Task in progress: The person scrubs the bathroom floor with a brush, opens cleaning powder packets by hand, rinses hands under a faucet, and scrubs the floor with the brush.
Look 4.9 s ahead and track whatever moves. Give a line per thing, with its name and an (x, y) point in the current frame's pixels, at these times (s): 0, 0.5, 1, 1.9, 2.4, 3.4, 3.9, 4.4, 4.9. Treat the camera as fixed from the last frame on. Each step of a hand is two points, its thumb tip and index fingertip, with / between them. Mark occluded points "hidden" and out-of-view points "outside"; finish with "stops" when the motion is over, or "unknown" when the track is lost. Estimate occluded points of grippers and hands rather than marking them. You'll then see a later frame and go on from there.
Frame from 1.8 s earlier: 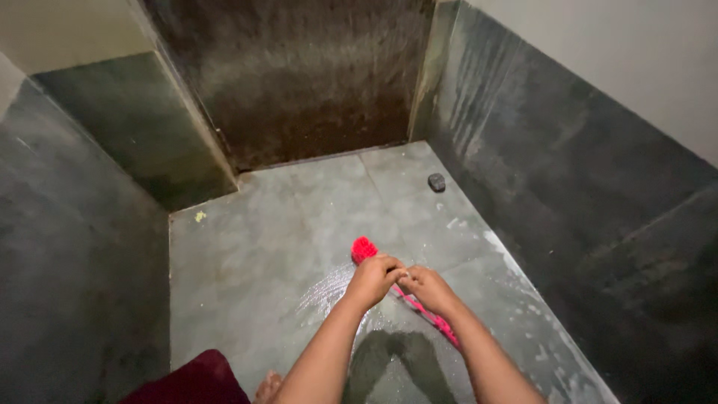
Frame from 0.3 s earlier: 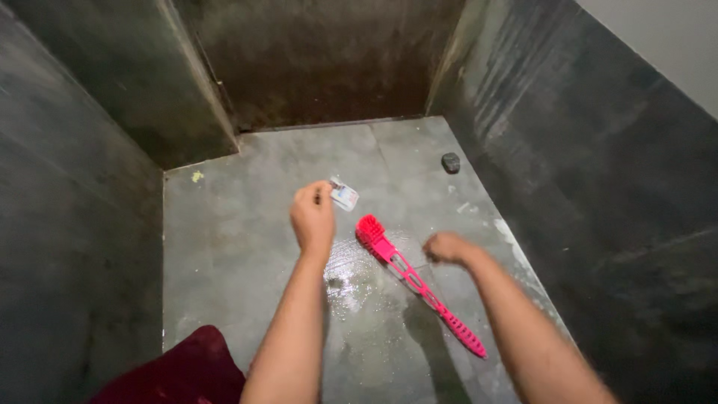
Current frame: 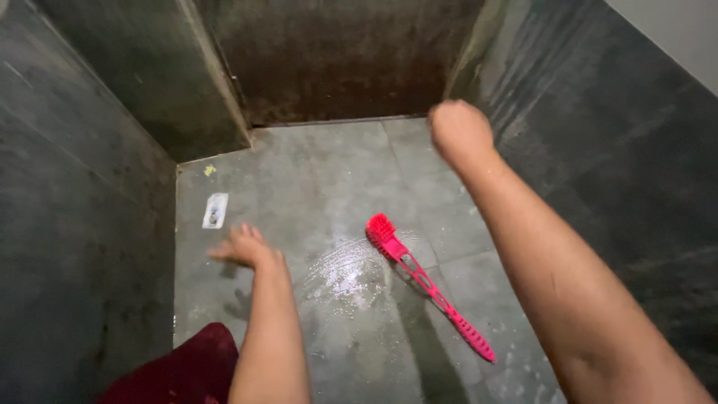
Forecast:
small white cleaning powder packet: (215, 210) (193, 242) stops
left hand: (238, 221)/(220, 223) (286, 251)/(269, 251) (414, 215)/(409, 203) outside (619, 273)/(626, 271) (522, 255)/(527, 251) (506, 241)/(506, 233) outside outside
right hand: (443, 124)/(442, 127) (441, 127)/(429, 117) (522, 150)/(528, 153) outside (671, 295)/(671, 287) (580, 297)/(576, 296) (549, 253)/(539, 246) (573, 271)/(571, 271) (555, 301)/(544, 292)

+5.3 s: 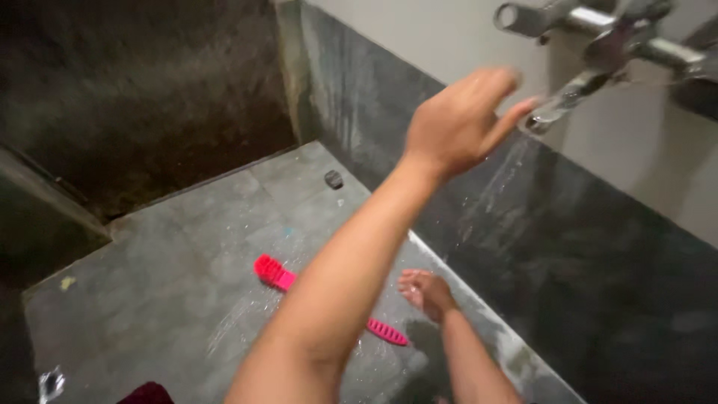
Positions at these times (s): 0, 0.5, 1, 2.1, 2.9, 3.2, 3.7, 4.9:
pink scrub brush: (287, 282) (304, 284) (279, 232) (198, 300) (178, 330) (208, 240) (142, 313) (215, 210)
left hand: (526, 107)/(508, 84) (266, 369)/(258, 352) (271, 402)/(259, 359) outside/(246, 362) (257, 390)/(227, 356) (255, 390)/(227, 355) (243, 390)/(223, 354) (236, 388)/(222, 355)
right hand: (408, 277)/(403, 273) (385, 331)/(384, 322) (361, 295)/(367, 279) (306, 347)/(292, 330) (299, 367)/(285, 350) (322, 272)/(329, 256) (254, 335)/(248, 317) (313, 245)/(324, 228)

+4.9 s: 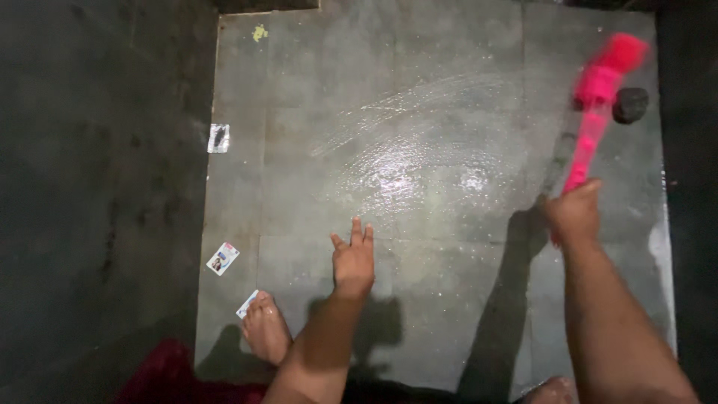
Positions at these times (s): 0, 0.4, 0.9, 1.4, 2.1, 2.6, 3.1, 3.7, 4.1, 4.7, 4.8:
pink scrub brush: (590, 131) (419, 100) (484, 124) (490, 186) (565, 64) (487, 41) (385, 35) (436, 103) (535, 110) (388, 152) (459, 132)
left hand: (362, 268)/(366, 226) (359, 261)/(367, 225) (400, 252)/(394, 224) (377, 277)/(370, 243) (360, 246)/(354, 220) (352, 243)/(345, 221) (364, 236)/(351, 213) (376, 244)/(358, 212) (389, 225)/(374, 198) (380, 218)/(365, 200) (376, 216)/(363, 196)
right hand: (545, 197)/(577, 188) (445, 176)/(453, 150) (523, 194)/(528, 165) (524, 245)/(524, 216) (585, 136)/(592, 112) (513, 116)/(523, 85) (434, 101)/(427, 78) (442, 181)/(451, 165) (541, 194)/(556, 177) (445, 223)/(448, 198) (498, 208)/(503, 190)

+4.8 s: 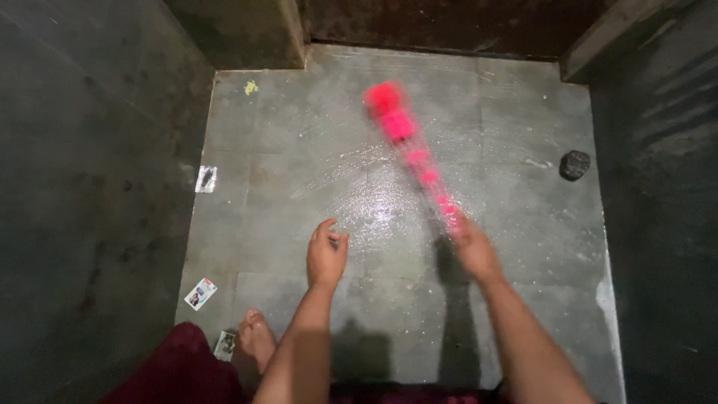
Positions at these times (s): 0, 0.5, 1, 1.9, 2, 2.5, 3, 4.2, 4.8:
pink scrub brush: (418, 162) (387, 183) (539, 177) (502, 116) (418, 107) (464, 108) (405, 102) (421, 93) (479, 135)
left hand: (345, 236)/(334, 219) (348, 235)/(337, 218) (340, 223)/(328, 213) (322, 215)/(310, 206) (324, 215)/(311, 207) (330, 200)/(316, 189) (326, 201)/(315, 191) (327, 206)/(315, 193) (371, 218)/(362, 198)
right hand: (453, 227)/(458, 212) (429, 254)/(435, 239) (513, 247)/(524, 242) (488, 163)/(480, 178) (419, 168)/(428, 160) (478, 173)/(485, 167) (388, 146)/(385, 155) (461, 145)/(471, 124) (508, 209)/(521, 195)

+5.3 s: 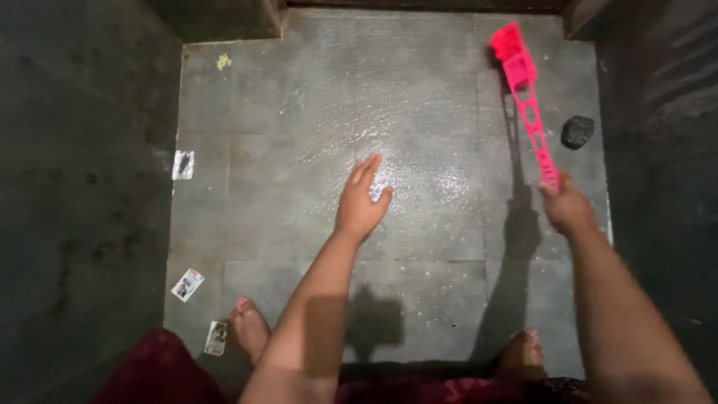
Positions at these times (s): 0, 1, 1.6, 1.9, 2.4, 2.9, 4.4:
pink scrub brush: (530, 110) (382, 107) (478, 103) (366, 98) (370, 139) (357, 225) outside
left hand: (386, 188)/(373, 155) (362, 200)/(345, 169) (312, 207)/(294, 189) (303, 199)/(286, 184) (277, 203)/(274, 198) (334, 206)/(332, 197) outside
right hand: (547, 187)/(559, 180) (411, 182)/(416, 171) (463, 181)/(487, 162) (385, 177)/(390, 165) (415, 201)/(418, 178) (408, 272)/(413, 244) unknown

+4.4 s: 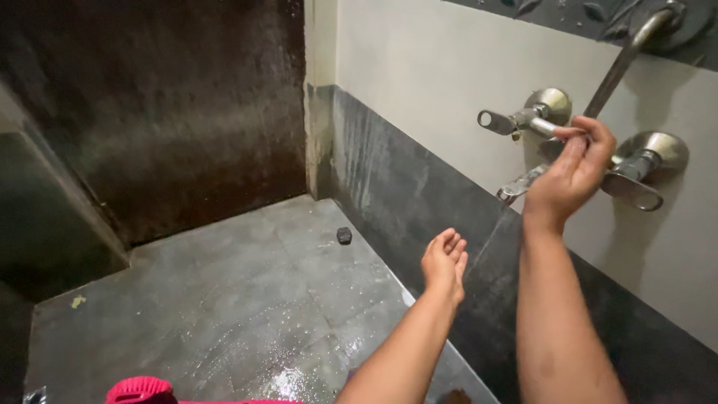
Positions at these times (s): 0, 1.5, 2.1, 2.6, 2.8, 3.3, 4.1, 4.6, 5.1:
pink scrub brush: (196, 401) (196, 401) (196, 401) (196, 401) (196, 401) (196, 401) (196, 401) (187, 345) (280, 245)
chrome faucet lever handle: (560, 147) hidden hidden (550, 130) (570, 134) (555, 127) hidden hidden hidden
left hand: (442, 236)/(451, 231) (417, 291)/(425, 288) (369, 277)/(363, 271) (464, 169)/(450, 155) (588, 152)/(548, 141) (570, 141)/(536, 148) (170, 399)/outside (209, 363)/(201, 360) (214, 344)/(200, 331)
right hand: (580, 136)/(579, 122) (454, 300)/(447, 300) (410, 275)/(400, 272) (405, 309)/(403, 306) (400, 307)/(398, 304) (409, 311)/(410, 307) (320, 291)/(322, 291) (277, 373)/(266, 362) (321, 287)/(328, 280)

